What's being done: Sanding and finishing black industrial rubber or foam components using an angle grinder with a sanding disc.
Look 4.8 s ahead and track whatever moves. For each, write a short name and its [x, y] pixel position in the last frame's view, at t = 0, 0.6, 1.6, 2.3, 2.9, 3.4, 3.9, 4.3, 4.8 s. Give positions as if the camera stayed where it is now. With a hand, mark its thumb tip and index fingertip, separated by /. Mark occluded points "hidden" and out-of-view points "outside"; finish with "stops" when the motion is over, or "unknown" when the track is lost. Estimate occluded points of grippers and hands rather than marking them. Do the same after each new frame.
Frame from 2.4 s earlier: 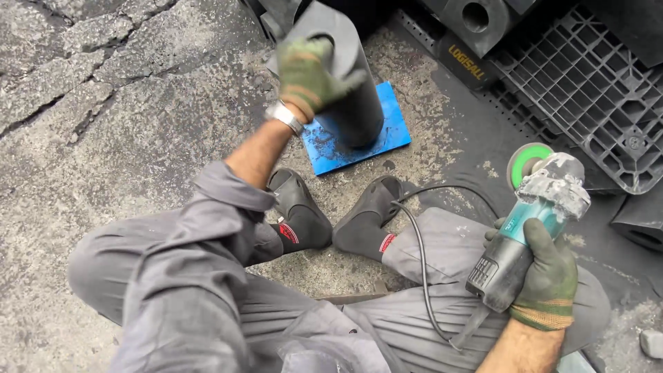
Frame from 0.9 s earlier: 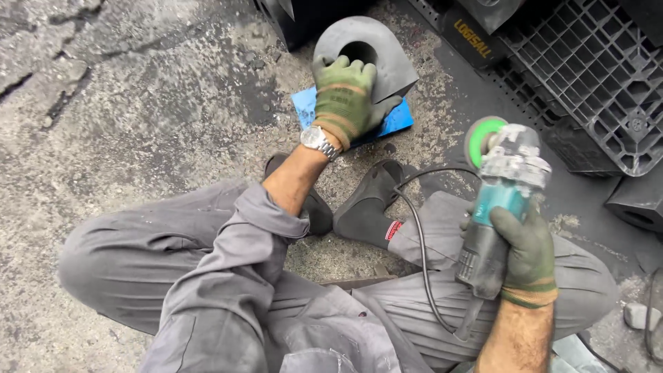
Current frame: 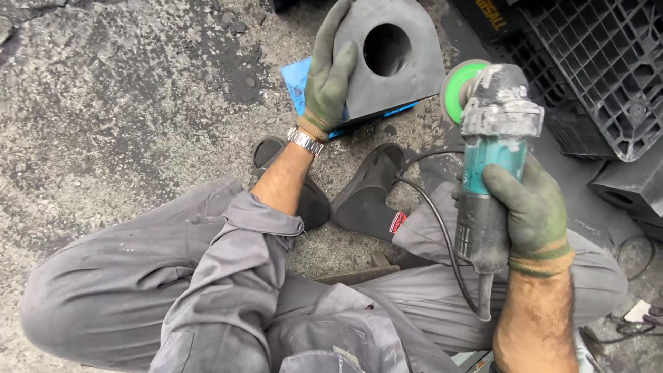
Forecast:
teal angle grinder with green sanding disc: [493, 161] [471, 162] [471, 153] [443, 156] [484, 145] [444, 163] [450, 170] [458, 174] [459, 175]
left hand: [349, 52]/[339, 10] [342, 51]/[339, 14] [341, 51]/[339, 15] [343, 58]/[344, 11] [345, 61]/[348, 16] [334, 46]/[346, 20] [332, 47]/[344, 22] stops
right hand: [493, 169]/[484, 152] [459, 176]/[456, 153] [462, 159]/[461, 141] [432, 171]/[435, 150] [471, 148]/[467, 135] [432, 173]/[434, 148] [441, 179]/[443, 160] [444, 188]/[446, 165] [447, 188]/[449, 166]

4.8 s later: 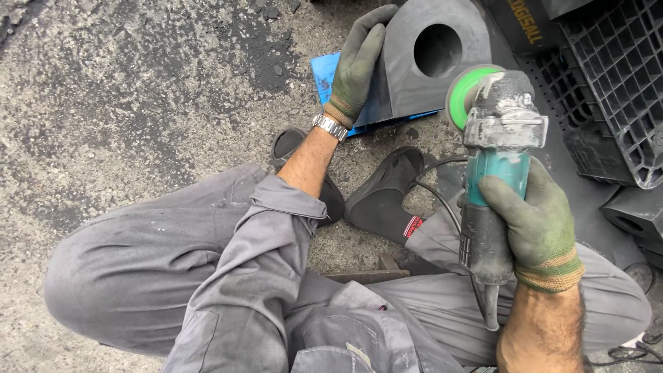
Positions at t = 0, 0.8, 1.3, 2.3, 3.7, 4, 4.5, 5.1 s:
teal angle grinder with green sanding disc: [497, 171] [443, 145] [442, 119] [460, 111] [499, 146] [584, 182] [524, 179] [541, 162]
dark rubber block with round bore: [428, 61] [434, 58] [432, 57] [424, 59] [430, 56] [434, 55] [432, 78] [435, 75]
left hand: [378, 32]/[391, 10] [384, 33]/[395, 13] [384, 33]/[397, 14] [381, 40]/[394, 17] [376, 30]/[390, 11] [432, 58]/[392, 0] [426, 34]/[432, 2] [420, 29]/[420, 4]
right hand: [486, 183]/[485, 162] [434, 163]/[439, 139] [436, 135]/[440, 117] [450, 126]/[449, 103] [495, 156]/[488, 138] [578, 190]/[563, 164] [511, 185]/[510, 165] [525, 166]/[521, 149]

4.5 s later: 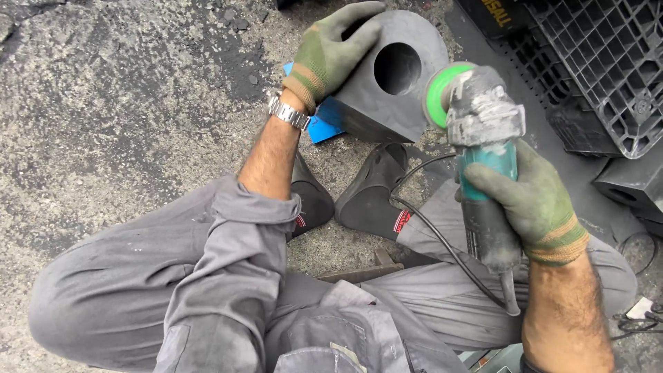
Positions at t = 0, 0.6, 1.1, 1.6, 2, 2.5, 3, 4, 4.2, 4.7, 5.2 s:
teal angle grinder with green sanding disc: [487, 166] [501, 147] [487, 152] [472, 167] [486, 123] [481, 123] [494, 127] [499, 164] [496, 148] [487, 159] [468, 167]
left hand: [374, 35]/[377, 3] [368, 31]/[367, 6] [369, 32]/[368, 9] [369, 32]/[370, 8] [369, 32]/[370, 9] [365, 28]/[366, 6] [367, 27]/[366, 1] [388, 31]/outside [369, 32]/[359, 8] [363, 30]/[357, 9] [355, 27]/[357, 11]
right hand: [473, 173]/[474, 153] [483, 153]/[483, 135] [476, 153]/[477, 129] [463, 173]/[461, 147] [475, 127]/[467, 118] [468, 124]/[460, 116] [487, 121]/[474, 116] [484, 168]/[483, 150] [477, 151]/[480, 134] [464, 163]/[467, 143] [450, 172]/[455, 152]

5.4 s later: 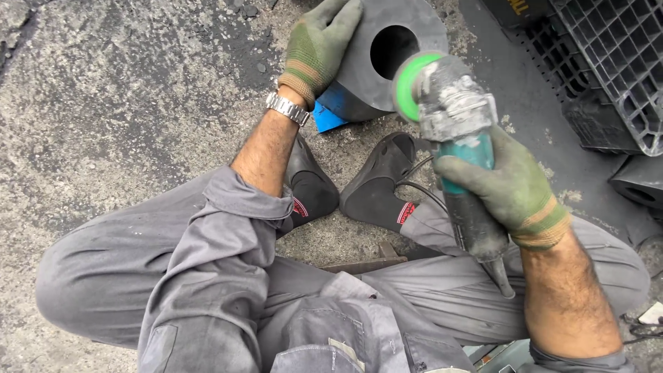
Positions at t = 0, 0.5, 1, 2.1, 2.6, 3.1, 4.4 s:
teal angle grinder with green sanding disc: [463, 156] [456, 166] [465, 167] [457, 162] [482, 162] [533, 146] [435, 163]
dark rubber block with round bore: [385, 58] [387, 57] [386, 58] [385, 59] [389, 61] [387, 61] [372, 65]
left hand: [354, 6]/outside [350, 6]/outside [349, 7]/outside [345, 8]/outside [324, 20]/[350, 7] [358, 14]/[362, 1] outside
right hand: [444, 166]/[453, 141] [431, 178]/[437, 146] [441, 175]/[448, 148] [441, 165]/[447, 145] [460, 162]/[462, 150] [514, 146]/[511, 131] [426, 168]/[437, 143]

